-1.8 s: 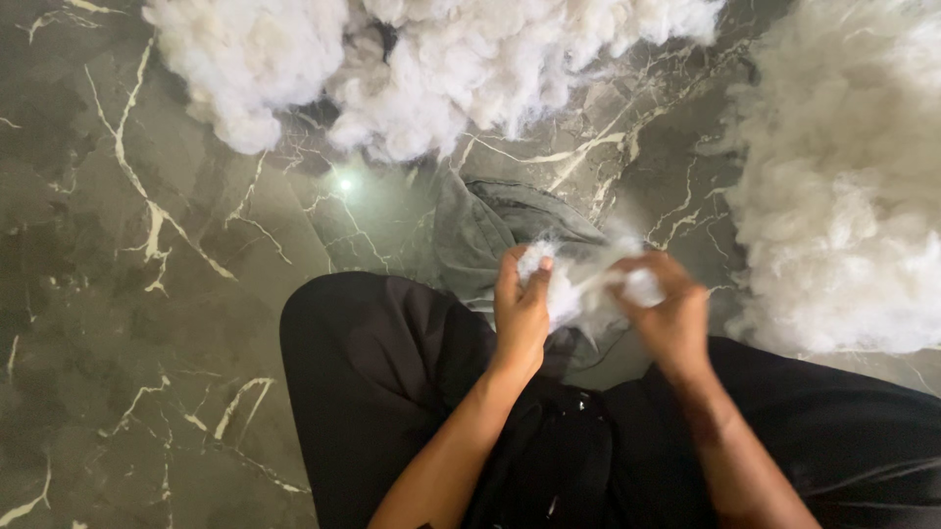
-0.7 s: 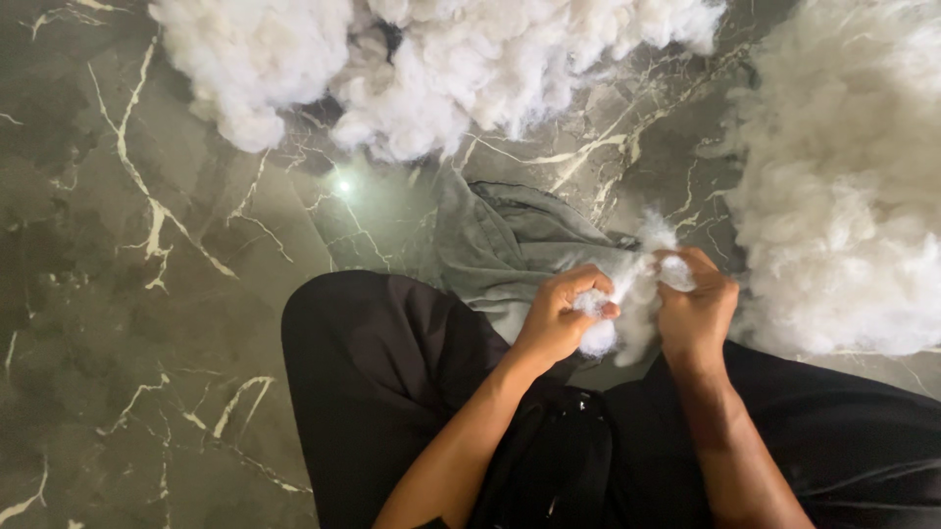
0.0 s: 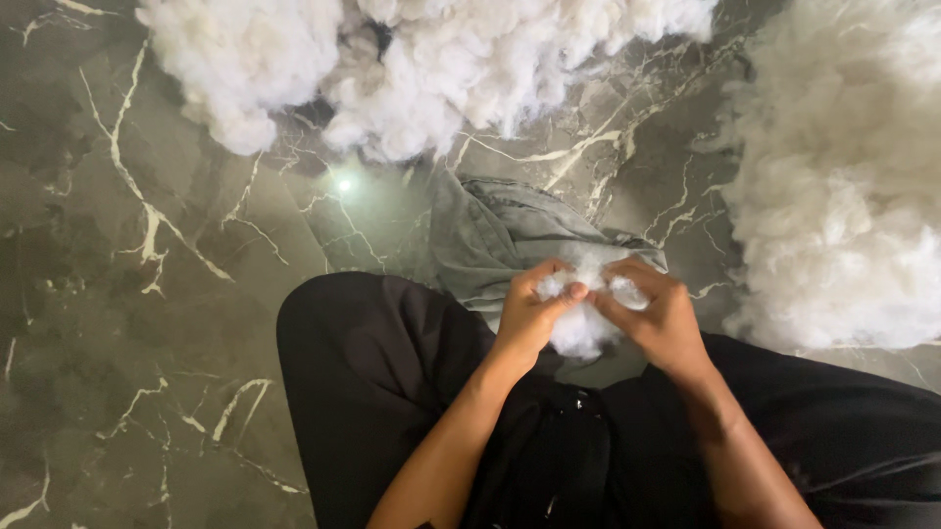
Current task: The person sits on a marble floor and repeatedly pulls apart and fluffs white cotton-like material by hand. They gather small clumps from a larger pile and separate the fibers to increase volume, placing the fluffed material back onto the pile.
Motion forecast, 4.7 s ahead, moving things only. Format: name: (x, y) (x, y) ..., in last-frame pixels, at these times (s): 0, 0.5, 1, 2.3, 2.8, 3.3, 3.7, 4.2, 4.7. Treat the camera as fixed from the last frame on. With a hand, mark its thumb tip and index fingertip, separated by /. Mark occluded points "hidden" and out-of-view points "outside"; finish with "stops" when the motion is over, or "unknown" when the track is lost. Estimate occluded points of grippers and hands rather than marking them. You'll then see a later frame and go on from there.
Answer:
small white cotton tuft: (585, 303) (615, 287) (608, 292) (601, 293) (599, 304) (606, 297) (599, 301) (617, 291) (592, 310)
left hand: (586, 288)/(580, 285) (573, 272)/(568, 262) (605, 311)/(592, 296) (590, 308)/(574, 270) (593, 298)/(588, 282) (526, 252)/(525, 244) (585, 303)/(589, 275) (589, 293)/(587, 273) (584, 302)/(584, 276)
right hand: (600, 300)/(604, 276) (667, 273)/(660, 242) (636, 285)/(631, 266) (630, 294)/(618, 275) (612, 292)/(611, 277) (650, 302)/(653, 307) (614, 293)/(615, 277) (670, 270)/(666, 255) (619, 291)/(615, 277)

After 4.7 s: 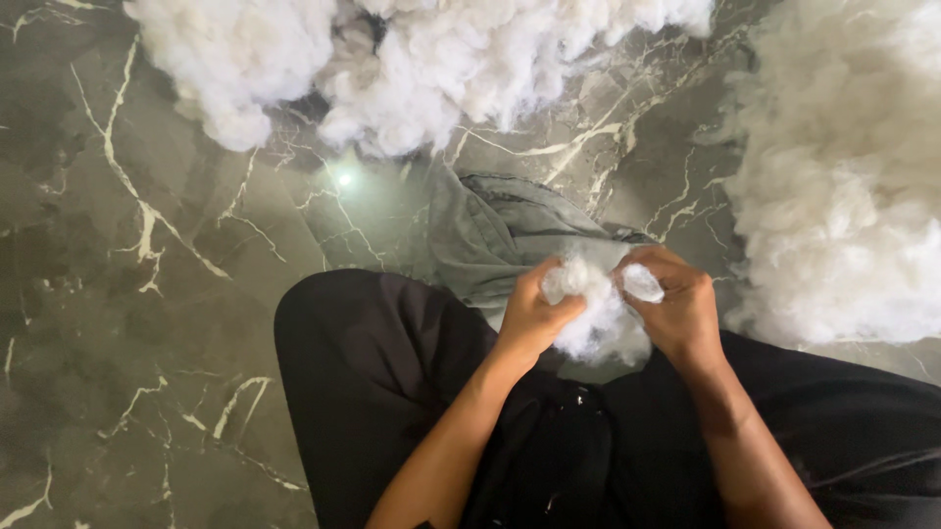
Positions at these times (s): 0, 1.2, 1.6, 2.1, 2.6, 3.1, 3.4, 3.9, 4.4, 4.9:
small white cotton tuft: (594, 307) (588, 289) (583, 280) (607, 296) (589, 285) (596, 285) (583, 282) (621, 274) (617, 263) (588, 280)
left hand: (585, 300)/(585, 273) (538, 263)/(550, 253) (557, 282)/(552, 243) (564, 279)/(551, 261) (584, 302)/(581, 272) (583, 304)/(569, 266) (580, 305)/(584, 274) (552, 300)/(555, 279) (575, 298)/(592, 259) (573, 300)/(586, 296)
right hand: (620, 288)/(617, 274) (676, 274)/(661, 259) (610, 292)/(609, 269) (648, 304)/(649, 279) (630, 302)/(610, 292) (703, 239)/(707, 218) (596, 321)/(598, 259) (707, 257)/(717, 232) (645, 274)/(647, 255) (601, 303)/(595, 271)

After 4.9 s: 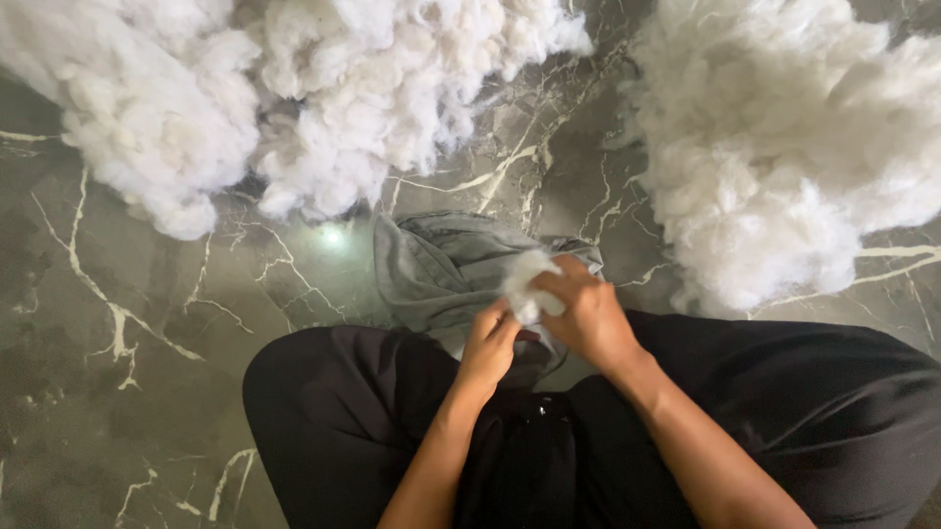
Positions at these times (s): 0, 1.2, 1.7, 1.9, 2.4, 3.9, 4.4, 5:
lumpy white cotton clump: hidden hidden hidden hidden hidden hidden (430, 227) (394, 257)
large lumpy cotton pile: (387, 84) (387, 84) (387, 84) (387, 84) (387, 84) (454, 81) (419, 115) (422, 95)
left hand: (525, 309)/(537, 303) (528, 301)/(529, 301) (528, 301)/(530, 303) (528, 299)/(530, 302) (523, 297)/(526, 299) (418, 278)/(428, 263) (378, 275)/(405, 242) (402, 272)/(413, 254)

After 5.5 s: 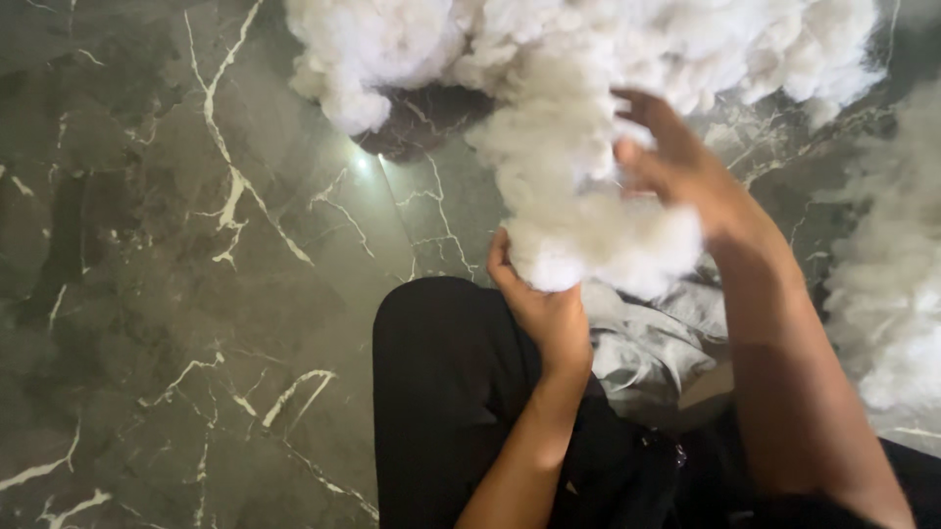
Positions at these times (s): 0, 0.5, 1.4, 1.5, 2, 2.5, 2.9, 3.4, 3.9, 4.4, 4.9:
lumpy white cotton clump: (603, 242) (685, 301) (779, 345) (748, 331) (675, 328) (706, 364) (691, 333) (712, 363) (661, 362) (688, 350) (689, 361)
loose elongated cotton clump: (537, 154) (587, 194) (519, 197) (533, 200) stops
left hand: (578, 253)/(507, 229) (576, 246)/(560, 220) (655, 282)/(616, 224) (719, 333)/(698, 261) (671, 330)/(667, 272) (592, 275)/(589, 244) (689, 338)/(686, 276) (717, 373)/(736, 326) (659, 352)/(676, 311) (668, 354)/(675, 301) (672, 352)/(671, 296)
right hand: (604, 170)/(622, 97) (665, 282)/(650, 229) (787, 326)/(772, 314) (773, 320)/(758, 313) (725, 351)/(731, 279) (754, 398)/(751, 354) (728, 351)/(747, 310) (731, 323)/(745, 316) (813, 323)/(810, 307) (715, 343)/(723, 312) (755, 330)/(744, 310)

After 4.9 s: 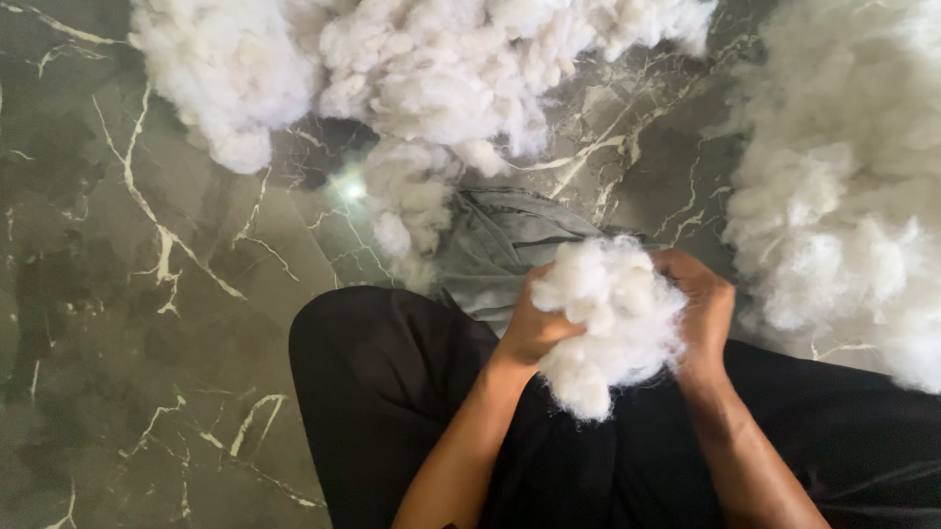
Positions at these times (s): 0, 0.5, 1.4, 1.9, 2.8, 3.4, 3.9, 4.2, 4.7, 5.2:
lumpy white cotton clump: (606, 323) (593, 327) (578, 332) (577, 323) (583, 312) (587, 313) (586, 313) (582, 316) (581, 303) (588, 328)
left hand: (588, 317)/(583, 265) (574, 325)/(573, 271) (568, 328)/(568, 277) (567, 324)/(584, 285) (581, 312)/(586, 287) (586, 293)/(581, 265) (603, 305)/(593, 269) (590, 304)/(585, 267) (557, 282)/(566, 262) (601, 315)/(603, 290)
right hand: (658, 281)/(645, 265) (696, 283)/(671, 269) (729, 261)/(724, 247) (616, 316)/(617, 297) (697, 274)/(696, 262) (615, 310)/(612, 304) (626, 299)/(625, 287) (609, 304)/(603, 296) (639, 292)/(643, 263) (632, 288)/(625, 284)

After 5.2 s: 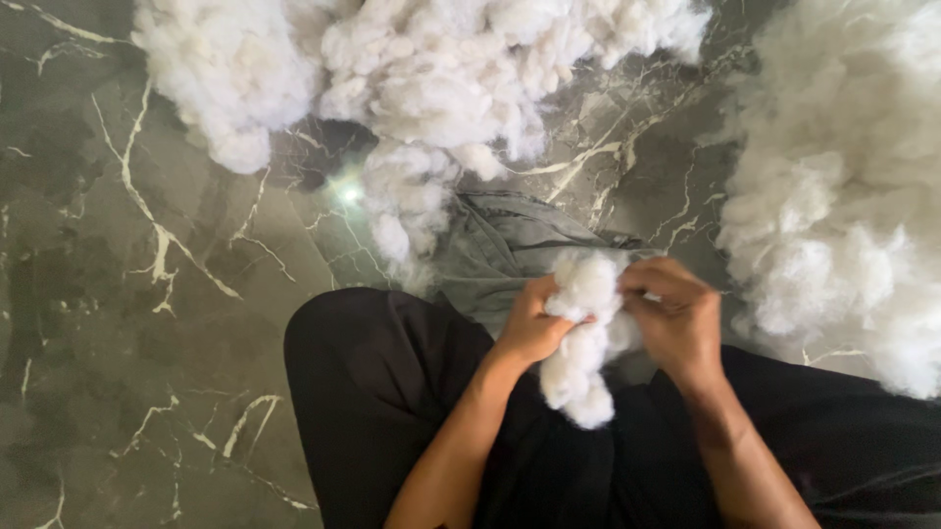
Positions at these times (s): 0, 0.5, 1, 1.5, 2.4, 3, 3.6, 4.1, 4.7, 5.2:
lumpy white cotton clump: (584, 331) (587, 326) (602, 341) (581, 332) (581, 338) (602, 345) (587, 318) (573, 306) (583, 327) (577, 332)
left hand: (596, 317)/(599, 292) (598, 310)/(591, 282) (598, 330)/(600, 297) (598, 324)/(593, 296) (591, 325)/(581, 292) (600, 324)/(591, 297) (594, 310)/(586, 284) (547, 277)/(543, 260) (574, 306)/(566, 267) (567, 281)/(571, 270)
right hand: (627, 291)/(620, 286) (661, 296)/(648, 280) (696, 253)/(696, 244) (618, 300)/(613, 284) (597, 303)/(610, 281) (675, 261)/(670, 254) (620, 309)/(618, 280) (671, 321)/(664, 306) (718, 237)/(715, 230) (589, 310)/(594, 271)

